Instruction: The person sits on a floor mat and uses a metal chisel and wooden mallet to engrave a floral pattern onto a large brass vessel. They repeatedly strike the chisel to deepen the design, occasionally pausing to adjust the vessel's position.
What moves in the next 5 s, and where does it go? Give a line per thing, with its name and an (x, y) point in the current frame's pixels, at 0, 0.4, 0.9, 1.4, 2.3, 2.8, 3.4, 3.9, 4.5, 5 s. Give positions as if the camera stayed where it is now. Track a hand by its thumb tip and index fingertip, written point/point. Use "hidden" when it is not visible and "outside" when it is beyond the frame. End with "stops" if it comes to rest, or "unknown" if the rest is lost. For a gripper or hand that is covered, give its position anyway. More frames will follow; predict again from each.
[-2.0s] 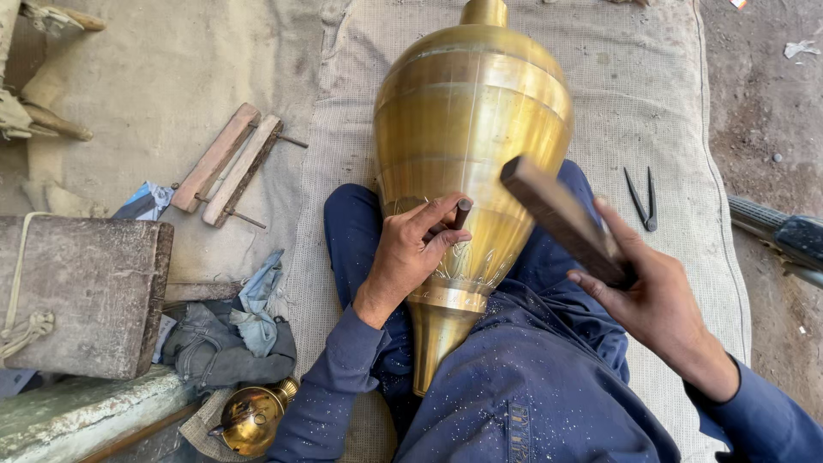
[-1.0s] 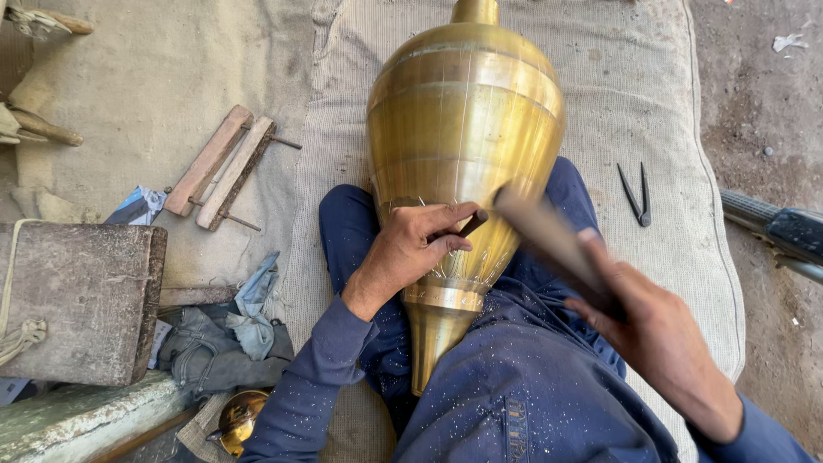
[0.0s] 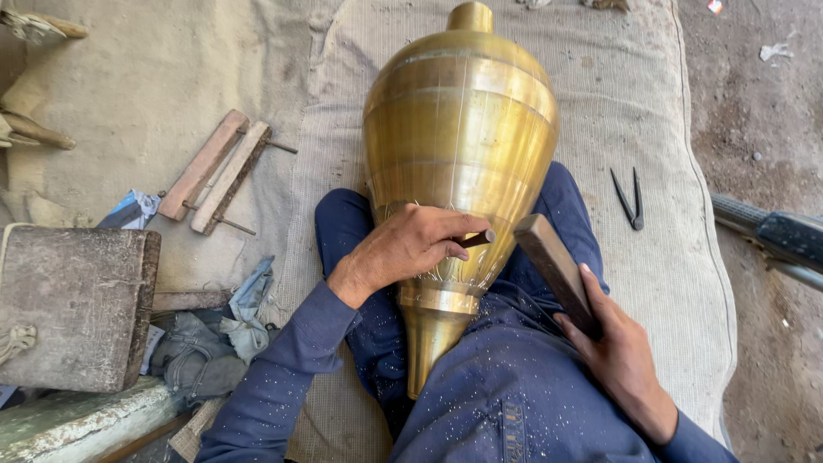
metal chisel: (471, 242) (473, 248) (456, 231) (417, 234) (448, 217) (458, 222) (447, 223) (450, 234) (436, 235) (425, 242)
flat wooden mallet stick: (570, 287) (584, 294) (599, 236) (583, 233) (577, 212) (595, 220) (586, 261) (580, 253) (558, 238) (573, 250)
left hand: (467, 254)/(492, 223) (463, 255)/(492, 234) (458, 247)/(467, 212) (438, 238)/(421, 231) (459, 233)/(451, 191) (460, 240)/(464, 200) (456, 241)/(455, 205) (454, 246)/(463, 209) (452, 244)/(437, 207) (445, 248)/(432, 231)
right hand: (559, 326)/(583, 268) (563, 319)/(602, 273) (561, 286)/(584, 206) (548, 253)/(491, 194) (569, 260)/(577, 177) (567, 273)/(581, 195) (579, 299)/(591, 232) (565, 284)/(584, 214) (564, 277)/(540, 206) (557, 279)/(519, 211)

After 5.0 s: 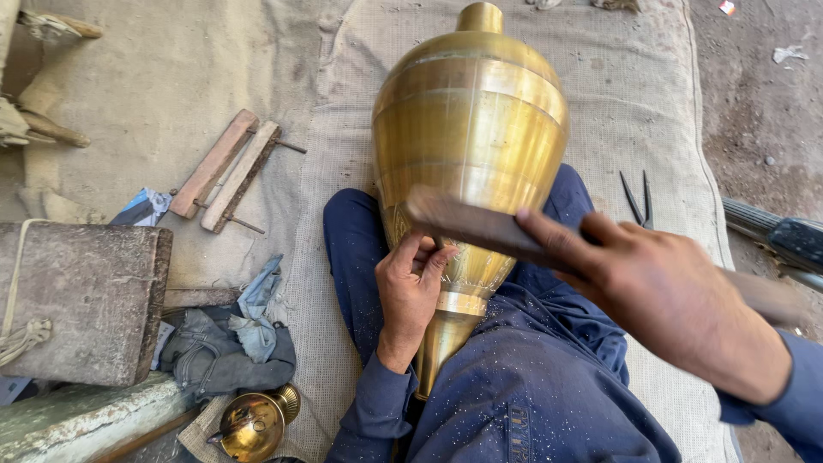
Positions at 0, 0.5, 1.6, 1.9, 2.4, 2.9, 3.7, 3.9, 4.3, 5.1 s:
metal chisel: (435, 243) (425, 260) (422, 275) (433, 263) (438, 257) (440, 237) (465, 236) (469, 236) (473, 242) (474, 247)
flat wooden mallet stick: (585, 253) (606, 258) (574, 263) (601, 275) (609, 274) (574, 232) (592, 232) (600, 234) (605, 259) (594, 266)
left hand: (455, 250)/(442, 233) (452, 251)/(443, 244) (456, 257)/(442, 256) (456, 262)/(446, 253) (452, 264)/(442, 248) (457, 244)/(438, 217) (474, 253)/(469, 214) (478, 253)/(476, 215) (480, 259)/(481, 222) (479, 263)/(480, 229)
right hand: (567, 282)/(531, 214) (570, 295)/(529, 228) (558, 302)/(524, 232) (562, 303)/(524, 225) (571, 309)/(539, 238) (569, 264)/(555, 181) (582, 279)/(571, 201) (589, 288)/(584, 207) (596, 302)/(599, 225) (587, 301)/(590, 237)

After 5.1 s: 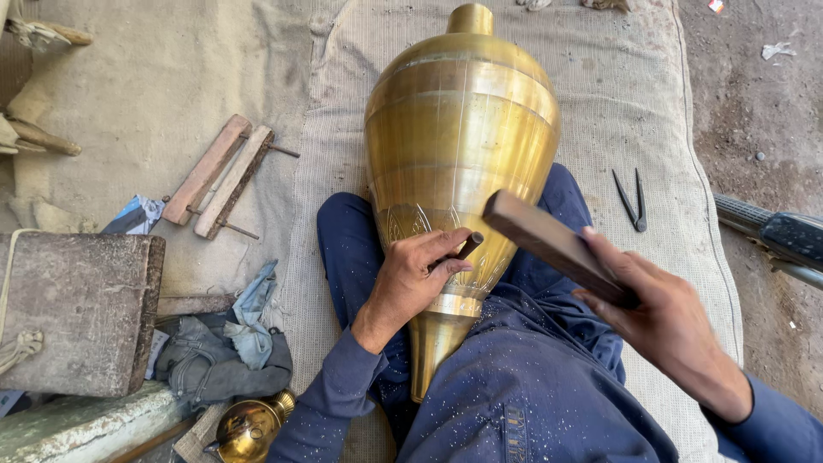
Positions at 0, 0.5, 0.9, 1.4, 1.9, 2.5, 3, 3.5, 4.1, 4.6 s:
metal chisel: (465, 248) (464, 252) (464, 255) (466, 259) (429, 235) (441, 229) (438, 235) (438, 232) (452, 227) (458, 236)
flat wooden mallet stick: (585, 265) (585, 265) (585, 268) (580, 292) (590, 288) (558, 219) (572, 247) (588, 253) (579, 247) (595, 251)
left hand: (471, 265)/(471, 231) (467, 267)/(472, 235) (467, 270)/(470, 239) (465, 274)/(474, 244) (446, 248)/(438, 220) (453, 243)/(441, 208) (454, 249)/(446, 237) (454, 245)/(441, 214) (463, 247)/(456, 210) (467, 255)/(465, 217)
right hand: (580, 300)/(581, 236) (572, 313)/(572, 240) (576, 317)/(580, 243) (578, 323)/(589, 249) (575, 307)/(574, 243) (568, 272)/(554, 195) (561, 286)/(543, 208) (566, 286)/(552, 211) (573, 289)/(568, 214) (576, 305)/(583, 230)

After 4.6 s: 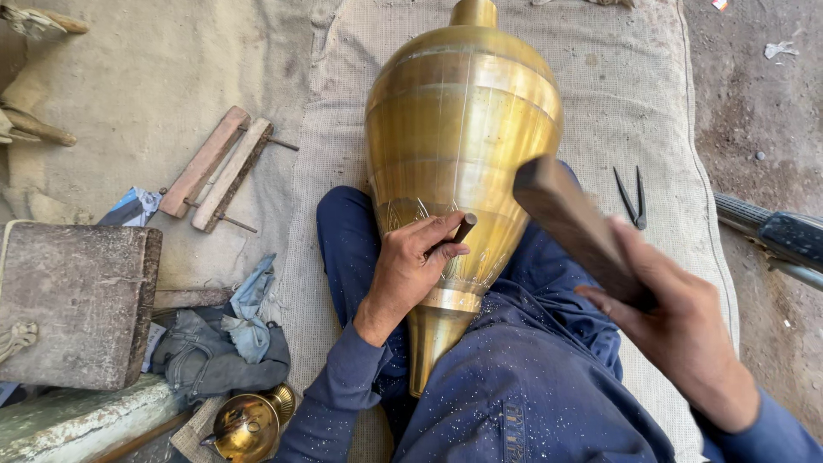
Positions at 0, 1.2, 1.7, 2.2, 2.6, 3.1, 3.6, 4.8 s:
metal chisel: (460, 231) (483, 203) (505, 220) (503, 216) (487, 205) (475, 202) (465, 209) (450, 201)
flat wooden mallet stick: (601, 248) (575, 273) (605, 267) (630, 257) (621, 231) (590, 230) (613, 241) (595, 203)
left hand: (470, 250)/(468, 212) (483, 225)/(493, 183) (493, 232)/(526, 206) (495, 233)/(521, 202) (488, 226)/(502, 188) (479, 221)/(482, 181) (473, 226)/(468, 185) (470, 213)/(457, 199)
right hand: (580, 302)/(589, 226) (565, 310)/(601, 252) (573, 298)/(628, 249) (582, 296)/(626, 247) (582, 288)/(620, 224) (586, 270)/(615, 193) (587, 271)/(591, 201) (593, 240)/(567, 170)

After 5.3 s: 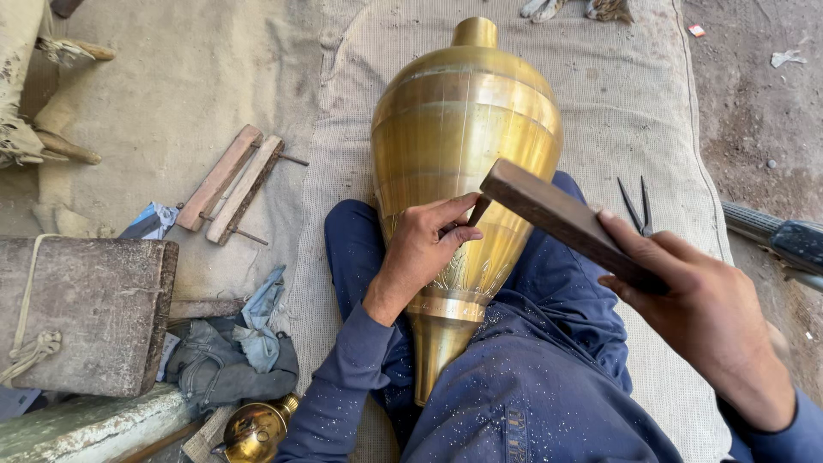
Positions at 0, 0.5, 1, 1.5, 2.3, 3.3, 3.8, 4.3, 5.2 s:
metal chisel: (476, 213) (466, 203) (413, 220) (422, 219) (441, 213) (470, 216) (461, 209) (427, 217) (420, 203)
flat wooden mallet stick: (610, 246) (599, 255) (563, 209) (589, 206) (595, 216) (620, 242) (595, 200) (600, 206) (572, 174)
left hand: (481, 234)/(481, 195) (472, 216)/(469, 198) (432, 224)/(404, 202) (439, 219)/(409, 193) (452, 224)/(435, 190) (465, 236)/(480, 200) (465, 231)/(465, 192) (444, 225)/(421, 207) (443, 210)/(415, 187)
right hand: (598, 288)/(603, 218) (595, 302)/(615, 235) (560, 232)/(533, 177) (543, 202)/(473, 164) (570, 240)/(545, 173) (581, 281)/(619, 220) (576, 247)/(596, 176) (573, 230)/(519, 178) (530, 195)/(493, 125)

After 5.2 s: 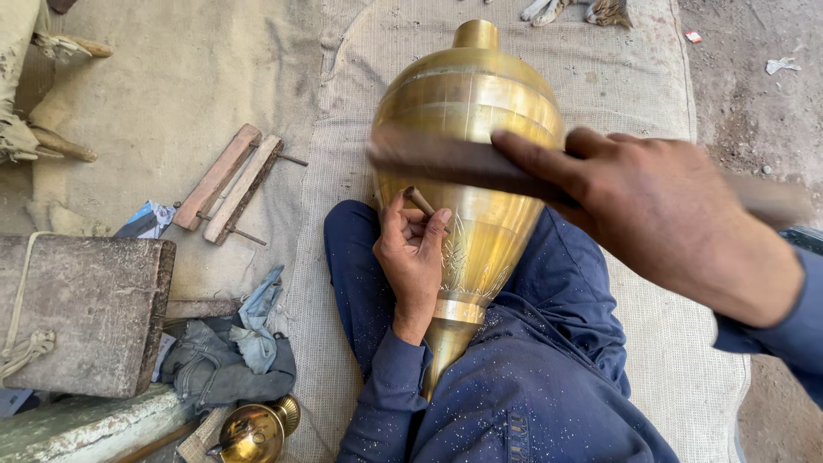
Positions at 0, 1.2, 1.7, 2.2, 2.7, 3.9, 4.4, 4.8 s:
metal chisel: (423, 205) (454, 201) (456, 206) (448, 195) (493, 216) (469, 205) (426, 212) (432, 214)
flat wooden mallet stick: (579, 177) (596, 199) (588, 198) (581, 248) (617, 257) (601, 222) (611, 220) (574, 194)
left hand: (446, 212)/(418, 189) (467, 221)/(455, 177) (469, 229)/(459, 188) (461, 214)/(452, 177) (485, 234)/(509, 199) (477, 225)/(473, 181) (447, 219)/(421, 193) (450, 219)/(419, 192)
right hand: (536, 198)/(500, 128) (581, 249)/(569, 169) (585, 264)/(582, 179) (576, 285)/(583, 211) (576, 284)/(624, 229) (588, 259)/(592, 188) (585, 241)/(565, 179) (551, 213)/(490, 161)

